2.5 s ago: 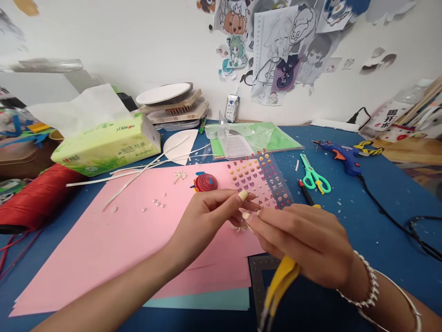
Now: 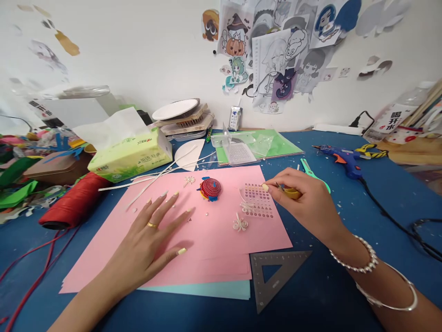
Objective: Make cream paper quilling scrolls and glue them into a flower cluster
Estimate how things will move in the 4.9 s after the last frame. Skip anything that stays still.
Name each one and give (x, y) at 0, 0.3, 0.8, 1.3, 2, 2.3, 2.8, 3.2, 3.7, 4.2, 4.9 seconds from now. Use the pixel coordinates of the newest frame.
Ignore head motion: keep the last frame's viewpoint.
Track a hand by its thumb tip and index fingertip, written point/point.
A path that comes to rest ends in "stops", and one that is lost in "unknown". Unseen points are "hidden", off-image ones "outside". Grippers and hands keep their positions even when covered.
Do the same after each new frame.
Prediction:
yellow tweezers: (290, 192) (284, 187) (282, 191) (304, 180) (300, 190) (286, 224) (279, 234) (277, 236) (281, 240) (272, 251) (272, 261)
clear rhinestone sticker sheet: (257, 200) (257, 200) (260, 195) (268, 175) (259, 177) (248, 177) (242, 183) (241, 182) (251, 181) (246, 187) (247, 187)
left hand: (184, 242)/(193, 212) (226, 239)/(243, 224) (252, 215)/(259, 214) (249, 212)/(267, 203) (257, 204)/(258, 195) (254, 202)/(252, 200) (252, 204)/(256, 203) (250, 205)/(256, 201) (256, 208)/(258, 201) (246, 196)/(252, 211) (250, 197)/(255, 212)
right hand: (270, 190)/(265, 190) (273, 185)/(263, 180) (276, 187)/(265, 179) (279, 175)/(282, 194) (278, 183)/(283, 154) (272, 200)/(260, 195) (266, 205)/(253, 200) (265, 208)/(256, 203) (267, 207)/(259, 198) (263, 220)/(256, 207) (263, 227)/(253, 216)

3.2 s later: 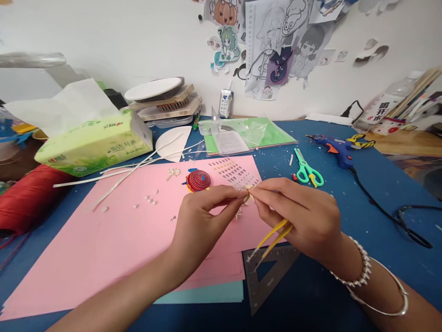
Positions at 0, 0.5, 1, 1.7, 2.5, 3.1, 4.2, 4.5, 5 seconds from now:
yellow tweezers: (275, 236) (281, 242) (271, 256) (271, 269) (317, 189) (312, 181) (292, 238) (287, 247) (285, 252)
clear rhinestone sticker sheet: (233, 174) (245, 173) (240, 180) (241, 181) (215, 163) stops
red, yellow and blue quilled paper figure: (198, 181) (198, 181) (198, 181) (198, 181) (198, 183) (213, 179) (232, 188) (232, 185) (238, 180)
left hand: (244, 201)/(250, 196) (251, 204)/(254, 196) (240, 190)/(246, 209) (244, 192)/(251, 209) (204, 173)/(202, 161) (220, 192)/(221, 167) (246, 208)/(236, 180) (246, 205)/(234, 179) (245, 197)/(236, 175)
right hand: (261, 204)/(251, 198) (264, 203)/(255, 193) (260, 219)/(251, 203) (259, 227)/(248, 214) (277, 179)/(271, 175) (272, 182)/(265, 181) (266, 199)/(256, 195) (265, 203)/(258, 196) (267, 204)/(263, 192)

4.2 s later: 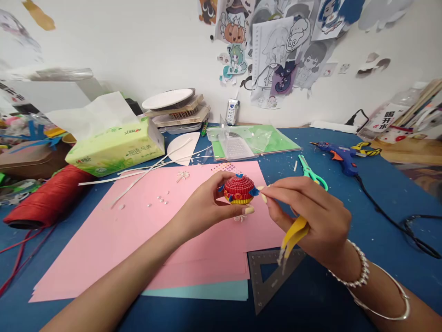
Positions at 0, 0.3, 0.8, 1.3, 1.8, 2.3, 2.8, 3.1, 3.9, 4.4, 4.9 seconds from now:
yellow tweezers: (295, 234) (290, 243) (289, 247) (285, 245) (284, 242) (284, 243) (283, 246) (294, 242) (293, 246) (299, 251) (299, 251)
red, yellow and blue quilled paper figure: (239, 189) (239, 186) (245, 181) (246, 181) (250, 185) (249, 185) (249, 182) (247, 178) (247, 184) stops
left hand: (252, 207)/(243, 182) (252, 204)/(241, 180) (251, 197)/(243, 178) (253, 197)/(245, 175) (256, 202)/(249, 180) (257, 202)/(249, 180) (255, 197)/(248, 178) (254, 196)/(246, 173) (245, 196)/(251, 178) stops
right hand: (271, 199)/(262, 195) (270, 204)/(264, 196) (272, 204)/(269, 192) (276, 206)/(271, 192) (272, 204)/(271, 189) (273, 205)/(271, 191) (273, 208)/(266, 191) (290, 198)/(277, 177) (284, 202)/(263, 187) (285, 202)/(264, 186) (282, 206)/(262, 189)

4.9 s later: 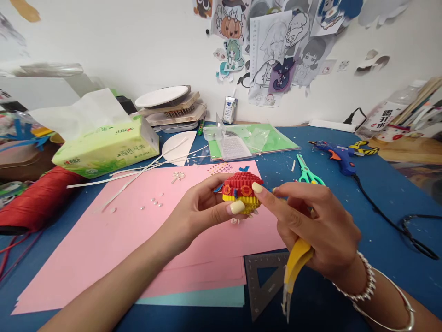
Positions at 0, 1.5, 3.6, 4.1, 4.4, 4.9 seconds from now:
yellow tweezers: (297, 262) (360, 185) (261, 188) (262, 188) (263, 189) (267, 188)
red, yellow and blue quilled paper figure: (242, 192) (249, 198) hidden hidden hidden hidden
left hand: (242, 205)/(248, 183) (242, 223)/(253, 181) unknown
right hand: (279, 212)/(258, 195) (318, 165)/(302, 148) (260, 190)/(258, 193) (259, 189)/(259, 194) (261, 191)/(260, 195) (263, 189)/(262, 192)

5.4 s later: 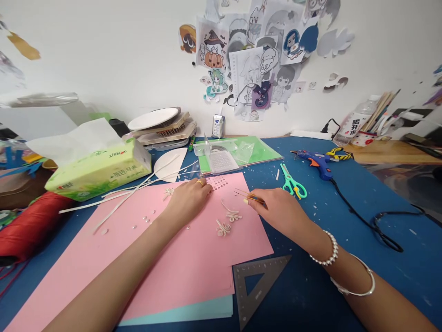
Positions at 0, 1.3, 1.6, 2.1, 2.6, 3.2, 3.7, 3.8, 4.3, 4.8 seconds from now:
yellow tweezers: (253, 197) (251, 197) (255, 198) (248, 206) (248, 212) (250, 218) (258, 223) (258, 226) (257, 221) (254, 233)
zigzag cream paper strip with coiled end: (231, 214) (250, 238) (253, 236) (247, 254) (250, 260) (247, 276) (250, 275) (251, 276) (249, 290) (242, 264)
left hand: (209, 192)/(209, 193) (234, 225)/(247, 228) (242, 212)/(241, 221) (247, 230)/(245, 240) (250, 234)/(251, 243) (252, 248)/(251, 255) (246, 240)/(248, 249) (247, 241)/(247, 248) (250, 258)/(249, 264) (244, 230)/(246, 242)
right hand: (251, 200)/(252, 204) (239, 207)/(241, 212) (242, 203)/(243, 208) (236, 216)/(237, 215) (235, 224)/(246, 224) (238, 240)/(243, 237) (240, 227)/(239, 229) (240, 228)/(237, 230) (239, 244)/(241, 242) (239, 225)/(233, 221)

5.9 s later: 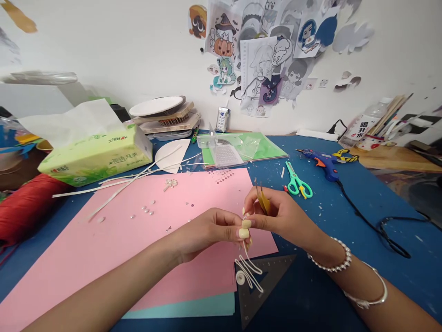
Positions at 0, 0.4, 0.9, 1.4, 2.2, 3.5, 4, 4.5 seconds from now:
yellow tweezers: (263, 201) (264, 215) (264, 185) (251, 200) (249, 202) (247, 208) (246, 209) (245, 204)
zigzag cream paper strip with coiled end: (248, 268) (250, 259) (245, 246) (244, 244) (247, 248) (241, 241) (240, 240) (244, 234)
left hand: (252, 235)/(250, 245) (251, 227)/(251, 240) (247, 215)/(247, 229) (244, 212)/(244, 226) (245, 215)/(246, 230) (239, 201)/(236, 225) (239, 204)/(234, 226) (236, 203)/(232, 220)
right hand: (243, 223)/(247, 215) (244, 214)/(243, 215) (261, 194)/(248, 191) (251, 202)/(245, 202) (249, 203)/(248, 209) (248, 211)/(254, 212) (246, 214)/(251, 208) (243, 210)/(242, 205)

